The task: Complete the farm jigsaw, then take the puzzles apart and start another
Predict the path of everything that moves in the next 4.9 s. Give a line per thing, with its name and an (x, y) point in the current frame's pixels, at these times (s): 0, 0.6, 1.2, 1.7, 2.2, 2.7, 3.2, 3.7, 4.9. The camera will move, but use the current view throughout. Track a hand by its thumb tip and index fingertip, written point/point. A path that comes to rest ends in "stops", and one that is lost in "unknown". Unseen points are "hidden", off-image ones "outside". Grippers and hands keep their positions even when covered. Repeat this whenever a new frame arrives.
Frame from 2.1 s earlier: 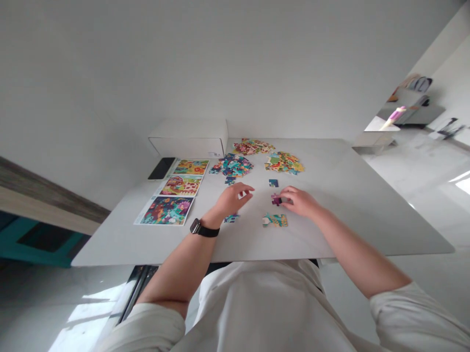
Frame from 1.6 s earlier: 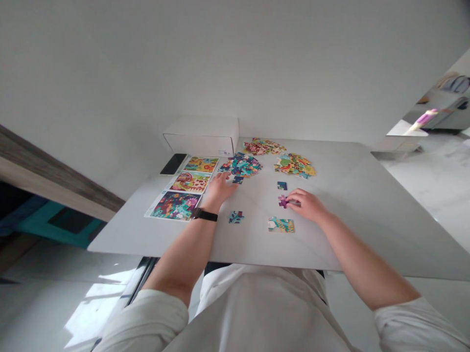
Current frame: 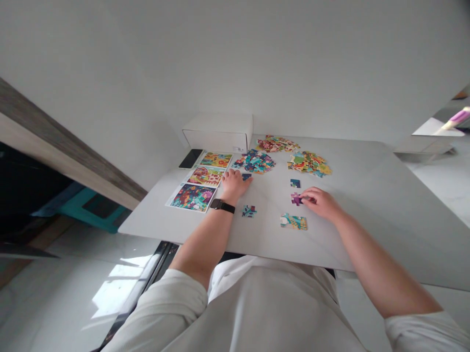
light blue leaf puzzle piece: hidden hidden hidden hidden (234, 159) (235, 162) (249, 169) (242, 166) (265, 194)
left hand: (250, 179)/(241, 177) (249, 181)/(244, 179) (234, 170)/(232, 160) (236, 166)/(238, 157) (230, 164)/(232, 157) (234, 158)/(230, 160) (252, 170)/(246, 170) (243, 171)/(239, 162) (267, 188)/(264, 185)
right hand: (302, 200)/(298, 199) (302, 200)/(298, 199) (303, 202)/(298, 201) (303, 203)/(297, 201) (304, 202)/(298, 201) (303, 202)/(298, 201) (304, 200)/(300, 200) (303, 199)/(301, 199) (296, 190)/(292, 187)

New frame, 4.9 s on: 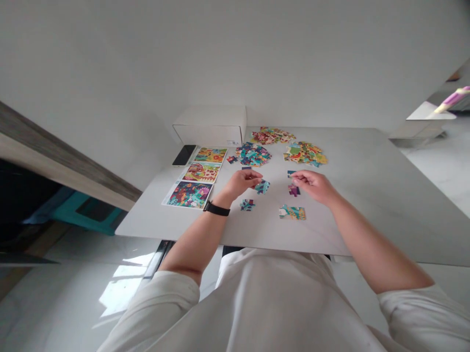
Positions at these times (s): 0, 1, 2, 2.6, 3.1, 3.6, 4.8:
light blue leaf puzzle piece: (262, 187) (272, 188) (240, 188) (238, 204) (238, 204) (240, 204) (236, 204)
left hand: (264, 181)/(261, 178) (271, 192)/(267, 188) (238, 191)/(232, 187) (233, 203)/(232, 200) (237, 207)/(239, 202) (243, 217)/(247, 210) (247, 182)/(248, 177)
right hand: (293, 182)/(290, 178) (274, 185)/(275, 183) (279, 191)/(275, 191) (255, 210)/(250, 207) (255, 210)/(249, 208) (254, 211)/(248, 208) (284, 192)/(276, 182)

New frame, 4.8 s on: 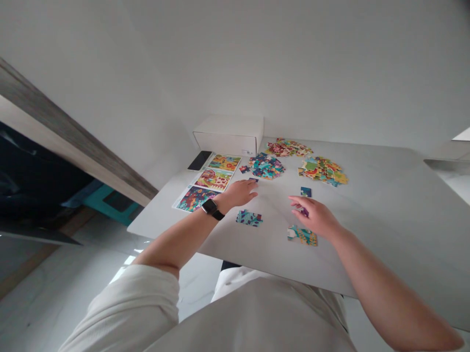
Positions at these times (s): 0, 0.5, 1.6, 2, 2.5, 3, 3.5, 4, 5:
dark blue puzzle piece: (254, 181) (254, 181) (254, 181) (254, 181) (254, 181) (254, 181) (251, 182) (270, 182) (272, 184)
red and navy puzzle piece: (245, 169) (244, 169) (240, 165) (243, 171) (243, 177) (239, 174) (237, 171) (247, 182) (248, 194)
left hand: (257, 194)/(258, 189) (242, 176)/(243, 168) (242, 167)/(242, 163) (245, 172)/(239, 170) (242, 174)/(240, 172) (238, 169)/(234, 169) (236, 167)/(232, 168) (248, 178)/(243, 177) (247, 190)/(247, 186)
right hand: (295, 211)/(288, 199) (294, 211)/(287, 200) (295, 212)/(286, 205) (295, 211)/(288, 206) (296, 210)/(290, 207) (272, 189)/(270, 185) (252, 189)/(253, 179) (274, 186)/(271, 183) (278, 184)/(273, 183)

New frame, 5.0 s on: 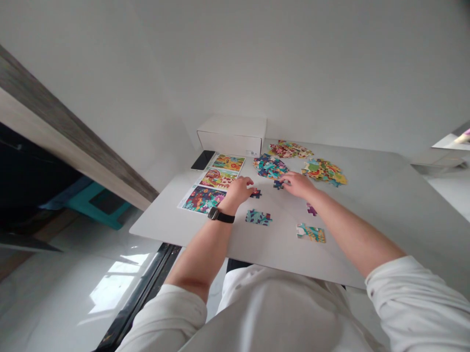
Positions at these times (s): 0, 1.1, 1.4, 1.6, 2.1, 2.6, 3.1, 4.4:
green and purple puzzle piece: hidden hidden hidden (280, 166) (287, 163) (295, 191) (299, 203) (297, 209)
left hand: (254, 189)/(253, 186) (254, 177)/(255, 172) (259, 170)/(260, 161) (268, 178)/(273, 164) (272, 176)/(276, 167) (290, 188)/(289, 186) (294, 203)/(290, 199) (294, 209)/(290, 206)
right hand: (284, 184)/(279, 183) (288, 171)/(283, 168) (285, 170)/(281, 163) (281, 171)/(279, 165) (290, 163)/(289, 160) (299, 188)/(299, 186) (311, 200)/(306, 200) (304, 207)/(301, 205)

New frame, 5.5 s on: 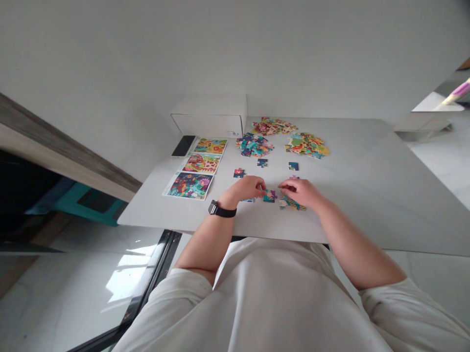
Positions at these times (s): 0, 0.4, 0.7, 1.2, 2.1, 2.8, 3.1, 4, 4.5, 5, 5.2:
light blue leaf puzzle piece: (241, 198) (241, 198) (241, 198) (237, 198) (229, 196) stops
pink flower puzzle piece: hidden hidden hidden hidden hidden hidden hidden (263, 137) (269, 136) (278, 141) (277, 155)
left hand: (265, 195)/(264, 193) (257, 179)/(257, 179) (248, 202)/(253, 195) (237, 203)/(245, 200) (268, 205)/(271, 204) (244, 164)/(246, 161) (241, 156)/(243, 149) (253, 158)/(258, 148) (253, 157)/(259, 148) (265, 143)/(264, 142) (275, 155)/(272, 156)
right hand: (282, 191)/(277, 190) (277, 194)/(274, 193) (273, 201)/(267, 197) (270, 205)/(264, 201) (293, 208)/(290, 205) (309, 175)/(304, 177) (295, 163)/(291, 162) (263, 141)/(261, 139) (265, 134)/(266, 132) (277, 143)/(278, 137) (278, 158)/(279, 152)

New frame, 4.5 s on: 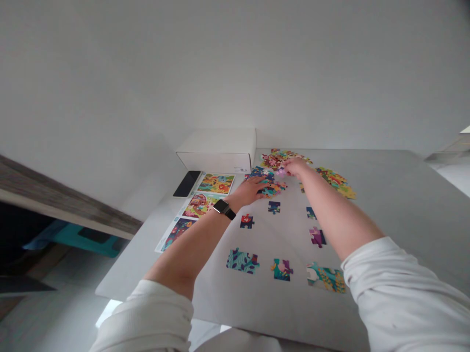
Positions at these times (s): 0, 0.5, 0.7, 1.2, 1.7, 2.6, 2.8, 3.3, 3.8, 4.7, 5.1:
pink flower puzzle piece: (282, 171) (295, 185) (297, 207) (297, 230) (298, 231) (298, 232) (301, 229) (302, 229) (304, 234) (317, 221) (315, 223)
left hand: (264, 196)/(271, 185) (281, 189)/(279, 186) (295, 209)/(290, 206) (299, 230)/(291, 227) (298, 232)/(289, 228) (294, 228)/(287, 229) (298, 231)/(289, 232) (300, 233)/(289, 232) (303, 235)/(292, 233) (326, 264)/(327, 252) (326, 266)/(327, 253)
right hand: (277, 169)/(278, 167) (295, 187)/(295, 179) (298, 210)/(298, 202) (302, 235)/(301, 229) (302, 236)/(300, 230) (306, 239)/(299, 226) (308, 232)/(304, 219) (315, 230)/(310, 226) (318, 241)/(311, 225) (322, 226)/(318, 221) (319, 227)/(316, 222)

